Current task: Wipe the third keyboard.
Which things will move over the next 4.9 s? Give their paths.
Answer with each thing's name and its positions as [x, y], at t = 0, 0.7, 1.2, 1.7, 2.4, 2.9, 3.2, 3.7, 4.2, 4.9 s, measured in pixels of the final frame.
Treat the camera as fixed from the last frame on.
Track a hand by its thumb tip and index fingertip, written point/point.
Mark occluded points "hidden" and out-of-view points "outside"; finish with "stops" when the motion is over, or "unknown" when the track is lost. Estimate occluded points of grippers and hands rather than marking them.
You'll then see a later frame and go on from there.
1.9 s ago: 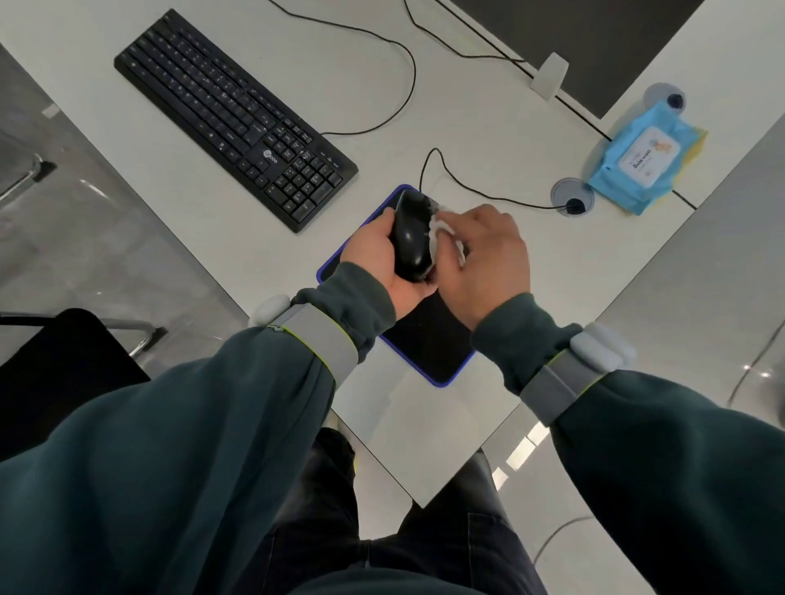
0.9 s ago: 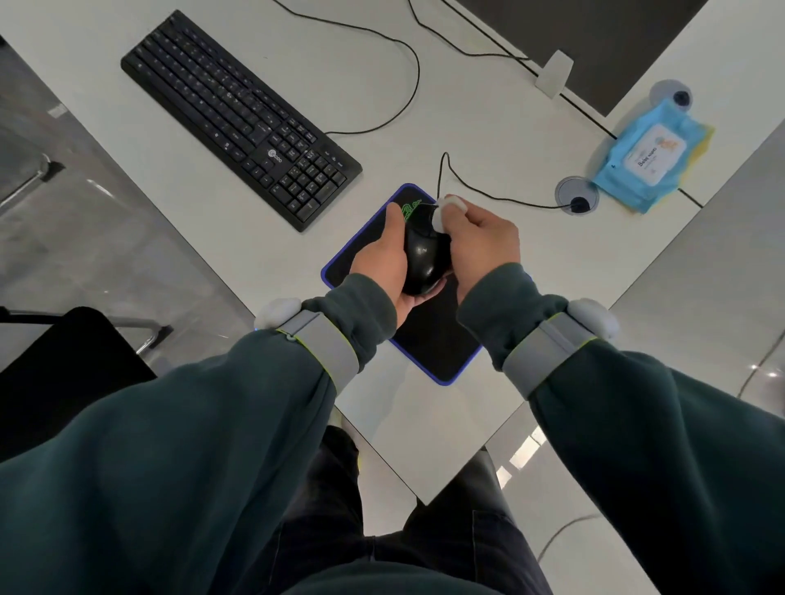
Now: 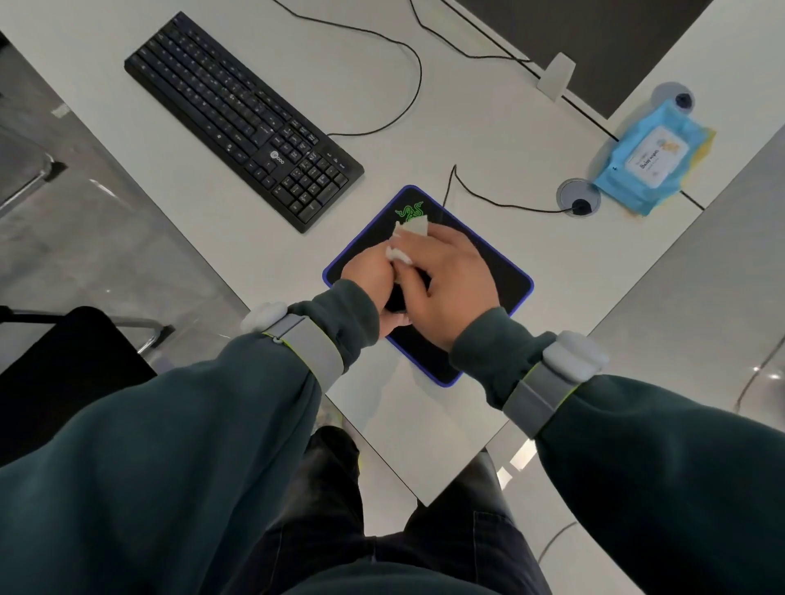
black wired mouse: [411, 267] [405, 259] [404, 251] [406, 232] [384, 228] [379, 228] [377, 229] [387, 237] [389, 264] [398, 268]
white wet wipe: [407, 236] [405, 248] [408, 254] [440, 232] [403, 271] [380, 263] [415, 254] [425, 275] [413, 288] [459, 317]
left hand: [408, 241]/[418, 246] [392, 216]/[426, 228] [394, 226]/[401, 234] [392, 190]/[409, 220] [387, 207]/[385, 217] [378, 210]/[380, 217] [377, 210]/[380, 217] [387, 219]/[382, 236] [388, 278]/[372, 268] [373, 315]/[362, 261]
right hand: [401, 261]/[390, 241] [409, 274]/[397, 260] [418, 259]/[404, 263] [435, 232]/[432, 271] [397, 286]/[407, 250] [392, 288]/[393, 265] [403, 286]/[416, 251] [413, 303]/[428, 300] [408, 309]/[409, 303] [455, 327]/[463, 333]

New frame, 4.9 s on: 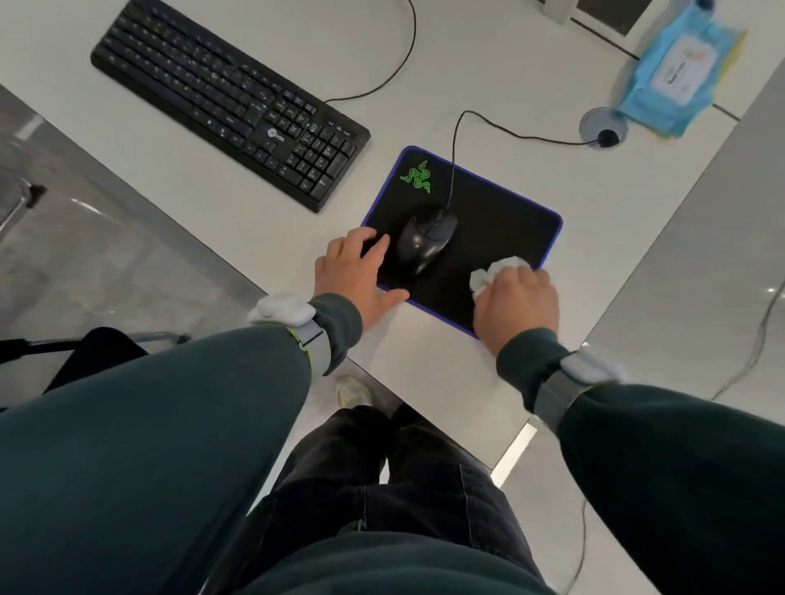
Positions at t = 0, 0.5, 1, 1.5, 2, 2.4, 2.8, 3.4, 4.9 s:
white wet wipe: [494, 275] [503, 268] [481, 234] [512, 235] [522, 222] [490, 224] [267, 137] [229, 144] [181, 113]
left hand: [405, 287]/[383, 232] [396, 279]/[394, 218] [378, 263]/[388, 229] [379, 266]/[399, 188] [379, 246]/[398, 189] [353, 219]/[365, 219] [199, 149]/[220, 139] [141, 137]/[158, 105] [130, 96]/[128, 47]
right hand: [493, 286]/[499, 291] [508, 289]/[517, 283] [485, 255]/[489, 245] [507, 249]/[518, 245] [515, 238]/[520, 231] [486, 242]/[495, 236] [264, 140]/[278, 144] [230, 179]/[234, 169] [179, 129]/[197, 119]

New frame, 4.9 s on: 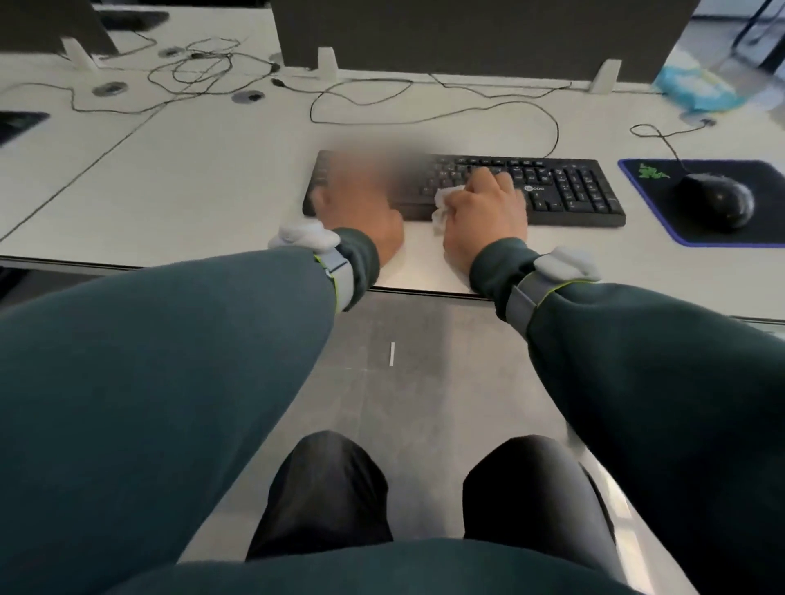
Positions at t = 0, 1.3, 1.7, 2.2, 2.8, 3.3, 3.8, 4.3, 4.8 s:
white wet wipe: [445, 204] [412, 208] [407, 235] [337, 211] [319, 192] [327, 188] [316, 189] [320, 191] [331, 190]
left hand: [379, 214]/[376, 169] [334, 197]/[319, 180] [294, 200]/[304, 197] [289, 217]/[310, 199] [291, 214]/[309, 187] [294, 214]/[313, 197] stops
right hand: [455, 214]/[455, 207] [403, 206]/[422, 208] [413, 239]/[421, 236] [349, 225]/[344, 235] [331, 197]/[320, 195] [336, 190]/[339, 204] [325, 189]/[337, 206] [330, 191]/[338, 208] [339, 186]/[367, 204]

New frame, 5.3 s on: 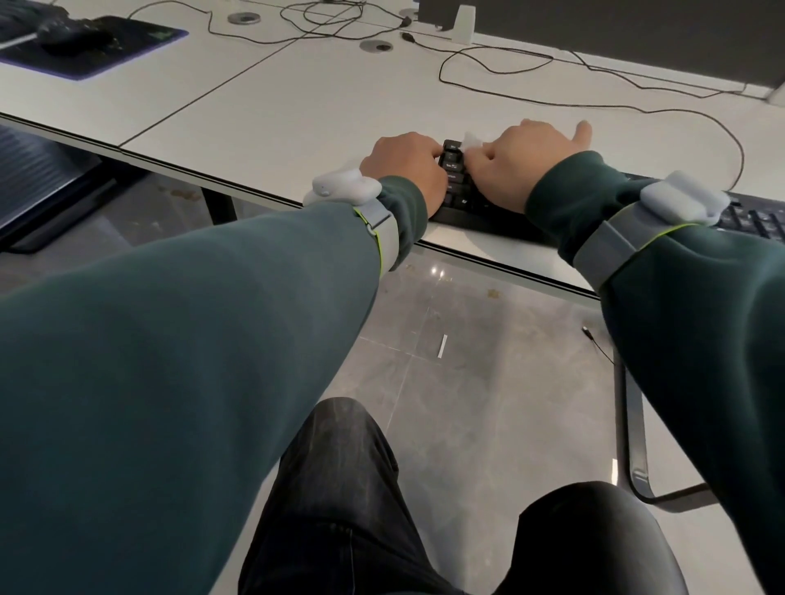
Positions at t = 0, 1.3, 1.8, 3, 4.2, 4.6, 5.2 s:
white wet wipe: [472, 142] [499, 147] [525, 152] [556, 156] [598, 165] [648, 174] [701, 180]
left hand: [421, 170]/[443, 169] [422, 167]/[462, 151] [421, 169]/[448, 139] [422, 172]/[449, 158] [417, 172]/[436, 166] [424, 159]/[444, 172] [512, 170]/[497, 130]
right hand: [479, 143]/[499, 174] [507, 151]/[522, 178] [532, 149]/[545, 173] [550, 172]/[556, 181] [596, 179]/[591, 174] [647, 193]/[641, 198] [681, 199]/[682, 197]

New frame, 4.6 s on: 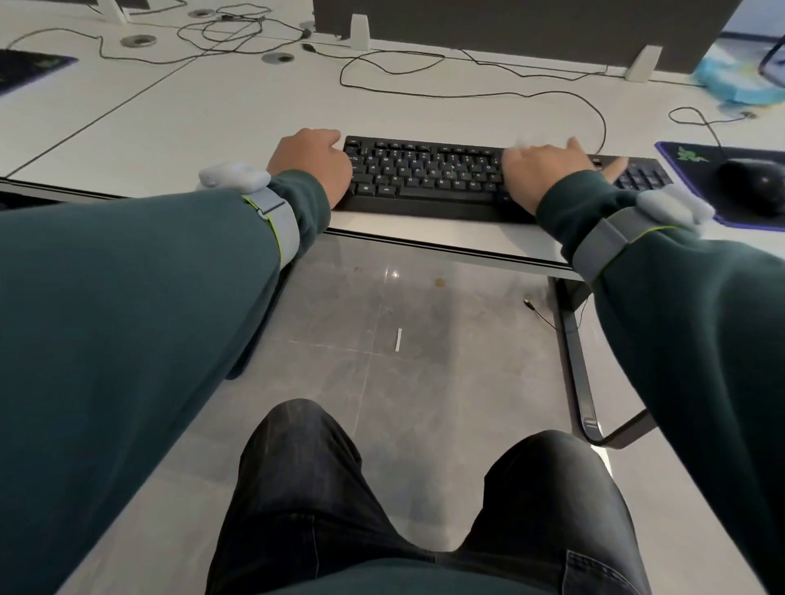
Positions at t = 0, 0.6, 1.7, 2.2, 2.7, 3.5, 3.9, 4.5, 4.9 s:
white wet wipe: [519, 146] [560, 146] [623, 157] [614, 159] [606, 161] [631, 162] [613, 158] [647, 156] [635, 157]
left hand: [322, 156]/[344, 166] [403, 156]/[387, 123] [535, 189]/[536, 155] [573, 200]/[566, 186] [576, 202]/[578, 176] [581, 211]/[582, 189] [574, 210]/[577, 192] stops
right hand: [518, 162]/[521, 168] [546, 163]/[553, 163] [608, 186]/[605, 194] [601, 184]/[587, 186] [619, 172]/[628, 176] [636, 165]/[642, 169] [641, 166]/[637, 189] [645, 167]/[654, 186] [636, 167]/[640, 187]

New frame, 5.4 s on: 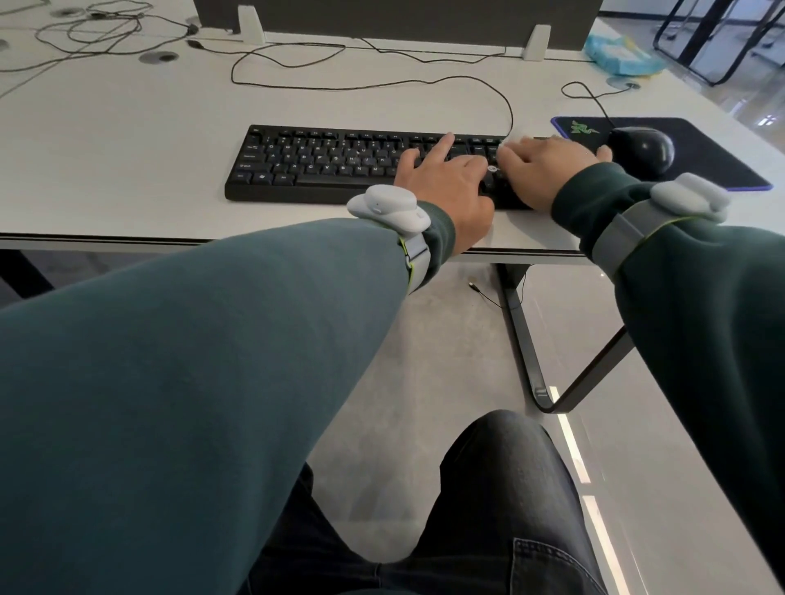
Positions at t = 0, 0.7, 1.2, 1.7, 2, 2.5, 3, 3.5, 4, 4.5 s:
white wet wipe: [512, 140] [537, 135] [510, 140] [515, 139] [515, 143] [525, 141] [517, 146] [566, 141] [566, 148] [528, 149]
right hand: [509, 151]/[510, 173] [531, 146]/[541, 165] [499, 152]/[515, 175] [524, 143]/[526, 180] [523, 146]/[528, 181] [524, 155]/[532, 175] [530, 153]/[542, 184] [543, 161]/[549, 181] [542, 165]/[562, 168] [505, 185]/[513, 171]

